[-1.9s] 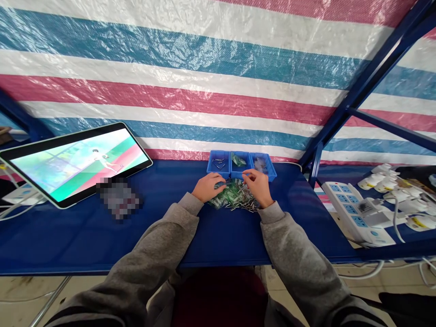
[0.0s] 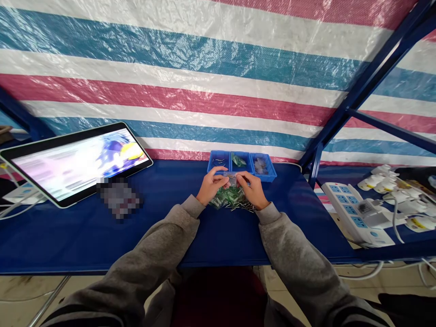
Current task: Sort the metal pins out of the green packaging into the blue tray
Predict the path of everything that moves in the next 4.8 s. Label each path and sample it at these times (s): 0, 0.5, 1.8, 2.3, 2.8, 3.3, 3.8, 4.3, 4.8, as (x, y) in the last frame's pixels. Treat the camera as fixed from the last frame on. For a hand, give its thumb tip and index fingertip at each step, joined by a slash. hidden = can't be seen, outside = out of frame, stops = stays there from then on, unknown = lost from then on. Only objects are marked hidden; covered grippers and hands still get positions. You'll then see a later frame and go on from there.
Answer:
small clear plastic bag: (232, 180) (231, 178) (232, 177) (230, 178) (231, 178) (232, 176) (233, 182) (249, 165) (261, 164)
left hand: (231, 178)/(228, 171) (231, 179)/(230, 180) (233, 181)/(229, 182) (229, 175)/(228, 181) (230, 177)/(228, 186) (231, 178)/(228, 173) (231, 178)/(228, 174) (223, 170)/(224, 176) (223, 192)/(221, 188)
right hand: (238, 177)/(233, 177) (234, 180)/(234, 177) (235, 179)/(235, 175) (234, 179)/(232, 179) (235, 181)/(230, 177) (240, 176)/(234, 174) (239, 177)/(233, 176) (248, 168)/(249, 171) (244, 173)/(244, 172)

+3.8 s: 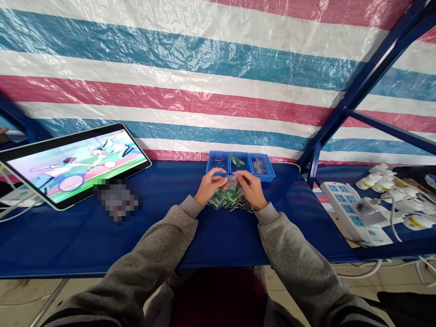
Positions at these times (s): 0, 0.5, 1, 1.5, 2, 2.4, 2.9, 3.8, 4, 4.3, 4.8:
small clear plastic bag: (232, 182) (247, 165) (259, 164) hidden hidden hidden hidden hidden hidden hidden hidden
small green plastic packet: hidden hidden hidden (222, 182) (230, 179) (228, 176) (231, 179) stops
left hand: (230, 178)/(227, 174) (221, 170)/(222, 177) (221, 192)/(220, 188) (223, 182)/(221, 183) (231, 182)/(228, 175) (228, 178)/(222, 170) (229, 178)/(228, 183) (229, 178)/(227, 175) (227, 175)/(224, 176) (229, 176)/(227, 184) (232, 183)/(228, 181)
right hand: (238, 177)/(232, 176) (247, 168)/(248, 171) (243, 173)/(243, 172) (236, 176)/(233, 175) (232, 180)/(235, 185) (235, 182)/(229, 173) (236, 177)/(239, 184) (239, 174)/(233, 170) (237, 178)/(233, 174) (235, 177)/(236, 176) (237, 177)/(232, 173)

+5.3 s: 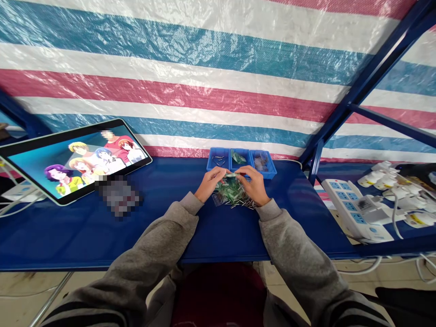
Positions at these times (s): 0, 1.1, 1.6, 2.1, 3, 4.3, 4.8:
left hand: (227, 171)/(229, 176) (229, 174)/(227, 171) (232, 178)/(233, 172) (227, 171)/(228, 174) (227, 171)/(228, 175) (231, 177)/(228, 166) (233, 178)/(224, 186)

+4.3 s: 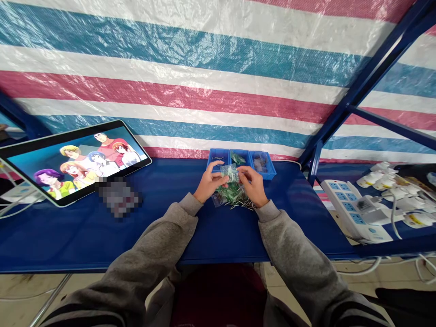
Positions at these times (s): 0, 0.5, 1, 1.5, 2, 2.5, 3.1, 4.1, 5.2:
small green plastic packet: (230, 173) (232, 179) (232, 178) (242, 159) stops
small green plastic packet: hidden hidden hidden hidden hidden hidden hidden (233, 189) (233, 176)
left hand: (231, 178)/(227, 167) (232, 179)/(223, 187) (226, 172)/(225, 177) (222, 172)/(221, 173) (229, 182)/(227, 183) (235, 195)/(223, 192) (232, 192)/(225, 191) (232, 190)/(227, 191) (231, 179)/(227, 180)
right hand: (239, 173)/(236, 171) (235, 175)/(238, 182) (235, 178)/(240, 181) (240, 172)/(240, 173) (247, 171)/(244, 172) (248, 170)/(245, 169) (245, 172)/(241, 172) (244, 173)/(240, 172) (233, 179)/(235, 178)

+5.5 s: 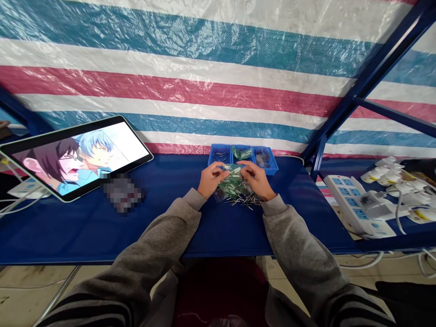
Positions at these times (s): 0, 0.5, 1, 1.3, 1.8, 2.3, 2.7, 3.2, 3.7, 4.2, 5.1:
left hand: (231, 172)/(226, 168) (235, 177)/(231, 181) (227, 168)/(231, 171) (232, 174)/(230, 175) (231, 171)/(229, 180) (230, 170)/(230, 166) (232, 171)/(229, 172) (227, 165)/(230, 172) (232, 170)/(229, 169) stops
right hand: (240, 171)/(235, 165) (239, 173)/(240, 170) (240, 172)/(239, 173) (242, 171)/(237, 162) (239, 172)/(238, 170) (239, 176)/(233, 169) (238, 172)/(238, 174) (239, 172)/(237, 173) (240, 173)/(236, 170) (241, 170)/(240, 165) (241, 172)/(236, 165)

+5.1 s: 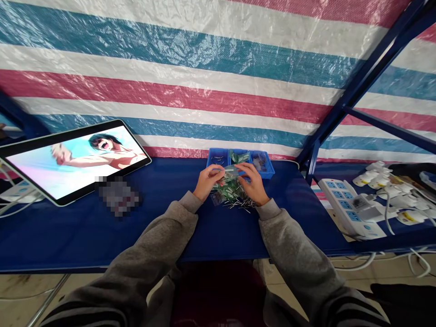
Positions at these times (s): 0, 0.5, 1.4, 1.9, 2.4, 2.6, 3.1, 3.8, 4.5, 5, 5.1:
small green plastic packet: (230, 172) (233, 174) (231, 174) (233, 176) (234, 174) (239, 160) stops
left hand: (227, 173)/(224, 171) (232, 176)/(229, 176) (228, 173)/(226, 172) (231, 176)/(227, 170) (219, 166)/(221, 177) (217, 165)/(219, 176) (221, 168)/(221, 178) (237, 211)/(239, 185) (235, 206)/(235, 181) stops
right hand: (238, 176)/(234, 168) (238, 173)/(239, 167) (239, 177)/(234, 170) (241, 174)/(235, 168) (240, 173)/(240, 172) (249, 166)/(249, 162) (240, 163)/(241, 163) (246, 212)/(247, 196) (238, 203)/(239, 179) (239, 203)/(241, 179) (240, 204)/(243, 179)

